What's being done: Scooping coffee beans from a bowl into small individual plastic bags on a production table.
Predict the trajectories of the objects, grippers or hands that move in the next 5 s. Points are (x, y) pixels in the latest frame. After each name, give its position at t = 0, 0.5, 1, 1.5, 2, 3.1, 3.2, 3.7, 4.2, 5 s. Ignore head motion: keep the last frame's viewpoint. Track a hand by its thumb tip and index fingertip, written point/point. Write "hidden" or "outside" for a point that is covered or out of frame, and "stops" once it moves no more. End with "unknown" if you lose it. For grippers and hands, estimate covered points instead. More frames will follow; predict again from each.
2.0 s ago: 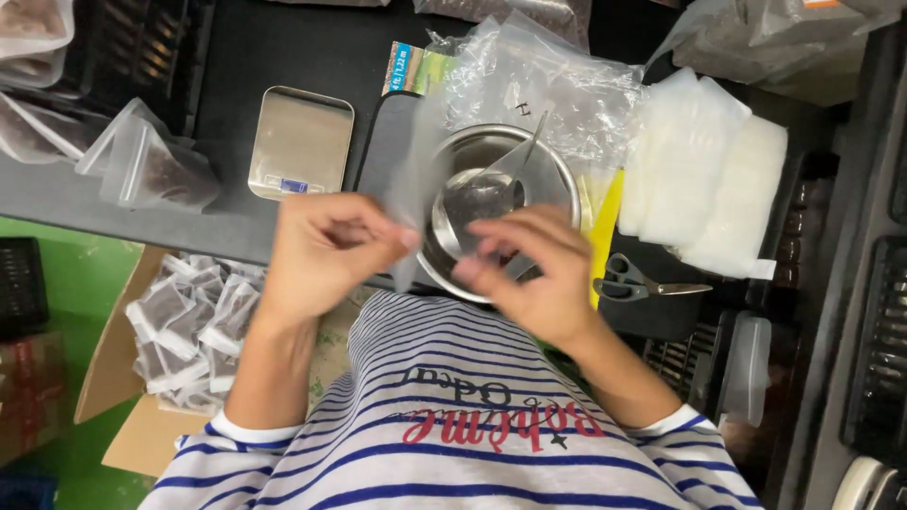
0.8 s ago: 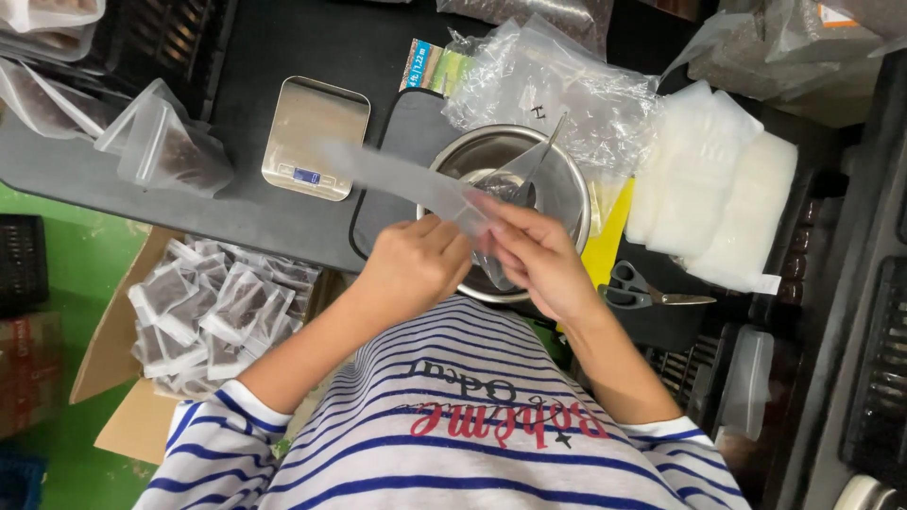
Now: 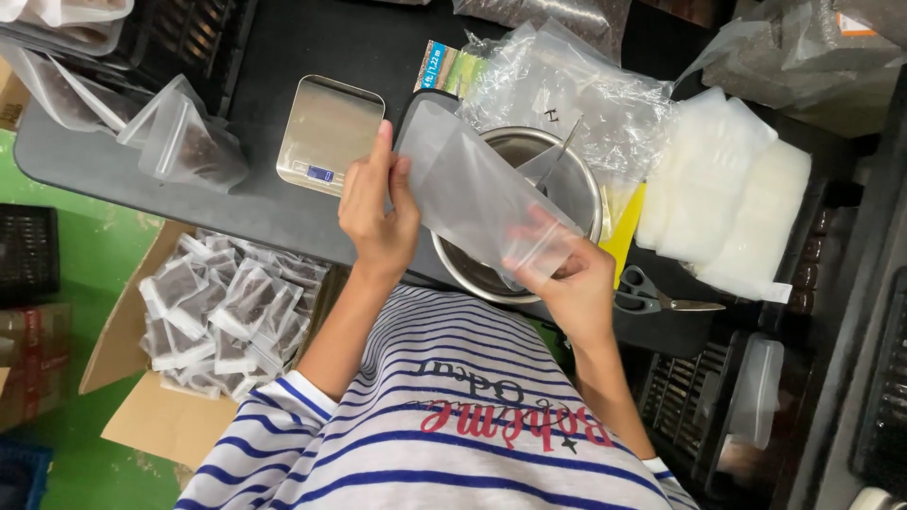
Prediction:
translucent zip pouch: (485, 191) (497, 201) (502, 237) (455, 247) (446, 260) (422, 252) (437, 222) (506, 206) (458, 252) (454, 242)
metal spoon: (557, 156) (557, 156) (557, 156) (557, 156) (541, 195) (605, 238) (612, 244) (612, 252) (549, 219) (588, 244)
left hand: (394, 156)/(382, 129) (435, 168)/(416, 153) (421, 210)/(412, 217) (472, 268)/(467, 191) (426, 210)/(476, 218) (446, 217)/(423, 193) (465, 247)/(433, 168) (531, 246)/(532, 154) (467, 225)/(471, 223) (481, 233)/(469, 223)
right hand: (506, 261)/(535, 211) (511, 268)/(544, 221) (528, 288)/(549, 239) (562, 135)/(600, 96) (553, 206)/(551, 206) (675, 243)/(654, 241) (686, 249)/(664, 246) (686, 278)/(660, 262) (542, 246)/(543, 239) (648, 247)/(629, 245)

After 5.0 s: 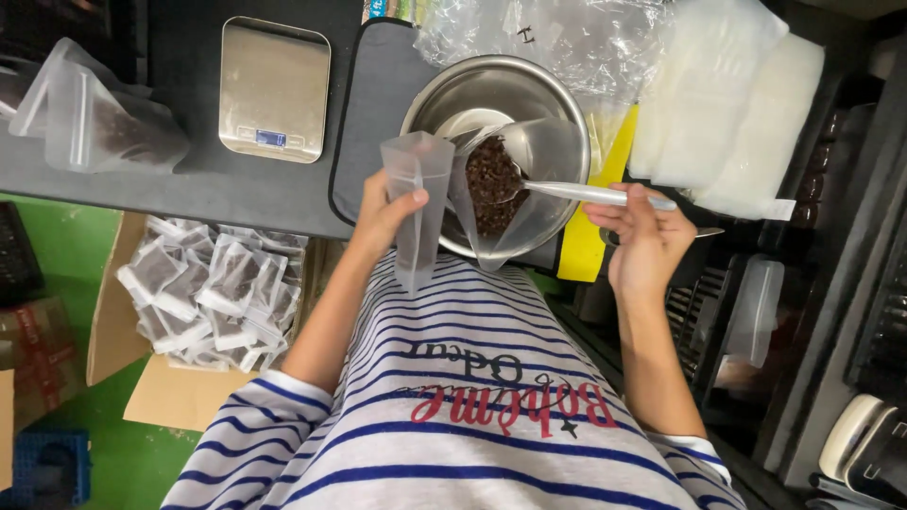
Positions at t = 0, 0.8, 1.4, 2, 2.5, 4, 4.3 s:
translucent zip pouch: (418, 205) (478, 162) (436, 173) (411, 176) (441, 164) (428, 175) (453, 187)
metal spoon: (570, 190) (574, 228) (517, 171) (558, 186) (637, 202) (600, 218) (638, 239)
left hand: (446, 192)/(434, 180) (503, 206)/(477, 97) (459, 177)/(424, 129) (451, 200)/(404, 123) (455, 199)/(441, 110) (457, 213)/(415, 123) (463, 218)/(447, 135)
right hand: (638, 186)/(616, 187) (632, 292)/(619, 267) (534, 179)/(526, 180) (623, 192)/(605, 188) (738, 227)/(715, 227) (678, 225)/(654, 225) (733, 262)/(712, 261)

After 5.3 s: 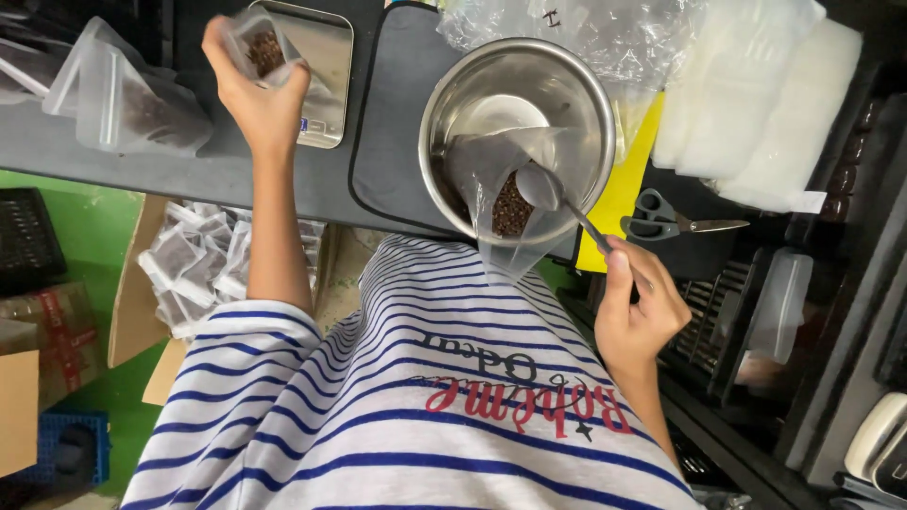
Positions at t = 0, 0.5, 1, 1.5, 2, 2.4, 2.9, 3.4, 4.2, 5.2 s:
translucent zip pouch: (272, 60) (269, 50) (269, 50) (269, 50) (269, 50) (269, 50) (269, 50) (401, 90) (274, 38) (272, 50)
metal spoon: (578, 215) (561, 169) (583, 142) (547, 178) (623, 183) (637, 180) (634, 181) (638, 143) (582, 185) (544, 189)
clear plastic bag of beans: (513, 198) (516, 192) (519, 150) (533, 164) (534, 152) (525, 155) (510, 161) stops
left hand: (295, 68)/(226, 20) (492, 202)/(470, 230) (484, 147)/(472, 175) (485, 147)/(477, 185) (484, 134)/(454, 178) (466, 121)/(458, 157) (302, 57)/(142, 22) (445, 110)/outside (299, 7)/outside (293, 83)/(161, 22)
right hand: (616, 255)/(611, 242) (592, 169)/(582, 172) (609, 145)/(601, 143) (590, 166)/(574, 168) (718, 181)/(691, 189) (738, 187)/(707, 196) (736, 191)/(713, 191) (756, 181)/(728, 177) (621, 214)/(631, 189) (635, 213)/(681, 178)

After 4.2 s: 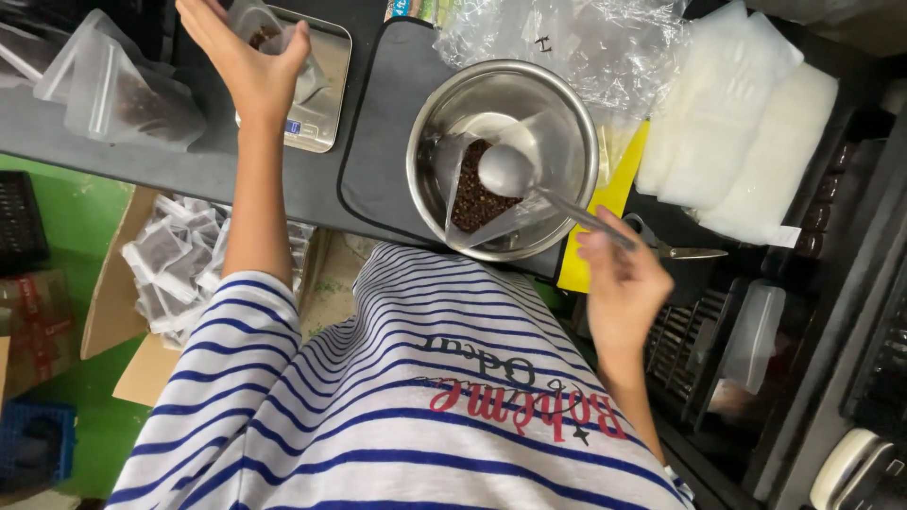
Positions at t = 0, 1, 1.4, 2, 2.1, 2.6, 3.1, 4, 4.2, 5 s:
translucent zip pouch: (272, 45) (270, 57) (330, 84) (374, 209) (377, 214) (297, 252) (277, 253) (156, 124) stops
translucent zip pouch: hidden hidden hidden hidden hidden hidden hidden (726, 98) (733, 100) (524, 135)
metal spoon: (564, 207) (531, 210) stops
left hand: (299, 18)/outside (288, 89)/(162, 22) (341, 92)/(330, 70) (397, 185)/(389, 178) (410, 205)/(400, 201) (332, 235)/(340, 237) (314, 272)/(306, 220) (223, 178)/(172, 190) (283, 178)/(249, 167) (477, 166)/(492, 167)
right hand: (592, 236)/(605, 213) (606, 236)/(651, 206) (537, 214)/(552, 188) (434, 186)/(444, 189) (416, 204)/(424, 201) (349, 226)/(354, 229) (318, 247)/(313, 243) (688, 159)/(691, 162) (697, 162)/(701, 166) (579, 78)/(613, 30)

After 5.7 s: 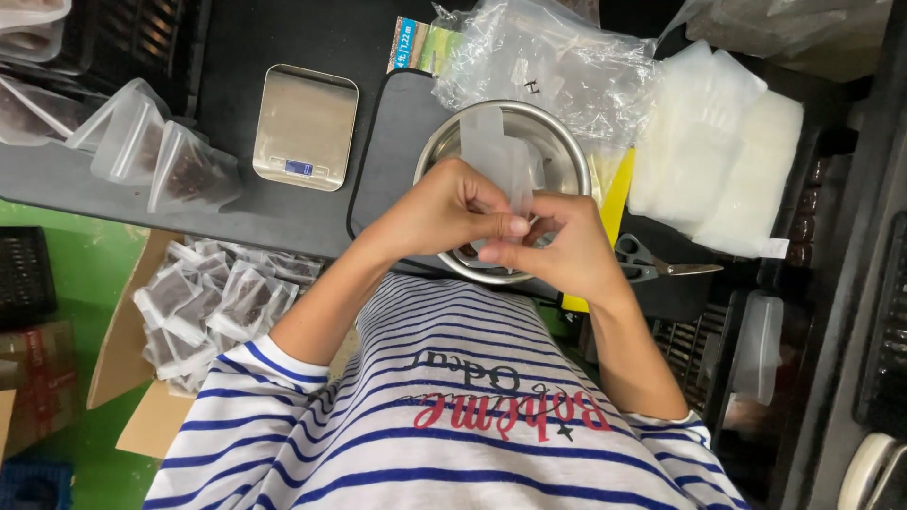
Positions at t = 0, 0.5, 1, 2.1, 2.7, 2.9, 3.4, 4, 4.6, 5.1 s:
translucent zip pouch: (496, 167) (491, 127) (464, 110) (496, 155) (498, 154) (498, 155) (518, 155) (524, 166) (381, 207) (429, 234)
metal spoon: (533, 236) (533, 236) (533, 236) (533, 236) (533, 236) (533, 236) (533, 236) (533, 236) (498, 217) (496, 216)
left hand: (529, 228)/(517, 237) (510, 188)/(483, 215) (509, 190)/(490, 210) (413, 122)/(398, 99) (412, 115)/(408, 114) (411, 113)/(412, 112) (435, 110)/(451, 105) (431, 141)/(429, 139) (362, 158)/(398, 152) (402, 182)/(439, 190)
right hand: (482, 260)/(503, 238) (529, 185)/(540, 225) (519, 206)/(527, 217) (517, 223)/(532, 195) (512, 226)/(552, 173) (505, 223)/(541, 168) (531, 209)/(558, 163) (562, 228)/(575, 168) (524, 233)/(527, 238) (510, 232)/(529, 238)

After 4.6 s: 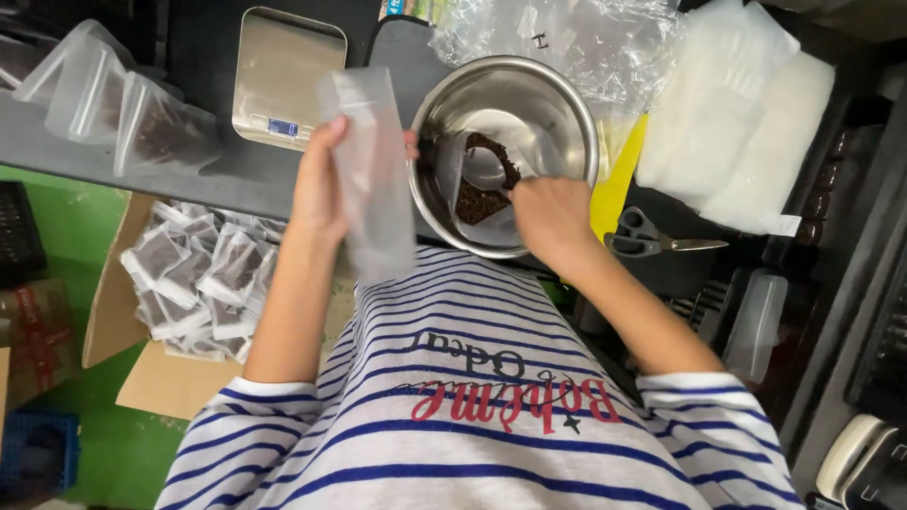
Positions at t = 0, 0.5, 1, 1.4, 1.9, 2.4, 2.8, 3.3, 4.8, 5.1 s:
translucent zip pouch: (368, 173) (423, 202) (436, 193) (434, 197) (412, 171) (412, 144) (441, 151) (472, 134) (414, 159) (420, 173)
metal spoon: (499, 184) (494, 182) (509, 156) (512, 197) (566, 190) (588, 189) (613, 170) (623, 141) (570, 209) (592, 215)
left hand: (346, 116)/(388, 110) (394, 144)/(435, 152) (405, 147)/(438, 153) (404, 143)/(438, 151) (435, 212)/(403, 122) (430, 194)/(424, 91) (463, 203)/(470, 97) (493, 196)/(447, 76) (436, 215)/(391, 111) (437, 214)/(422, 130)
right hand: (526, 203)/(528, 208) (511, 201)/(531, 207) (531, 161)/(535, 159) (516, 203)/(525, 208) (582, 191)/(578, 187) (605, 189)/(604, 196) (641, 170)/(643, 170) (682, 203)/(688, 215) (607, 223)/(588, 211) (629, 231)/(614, 213)

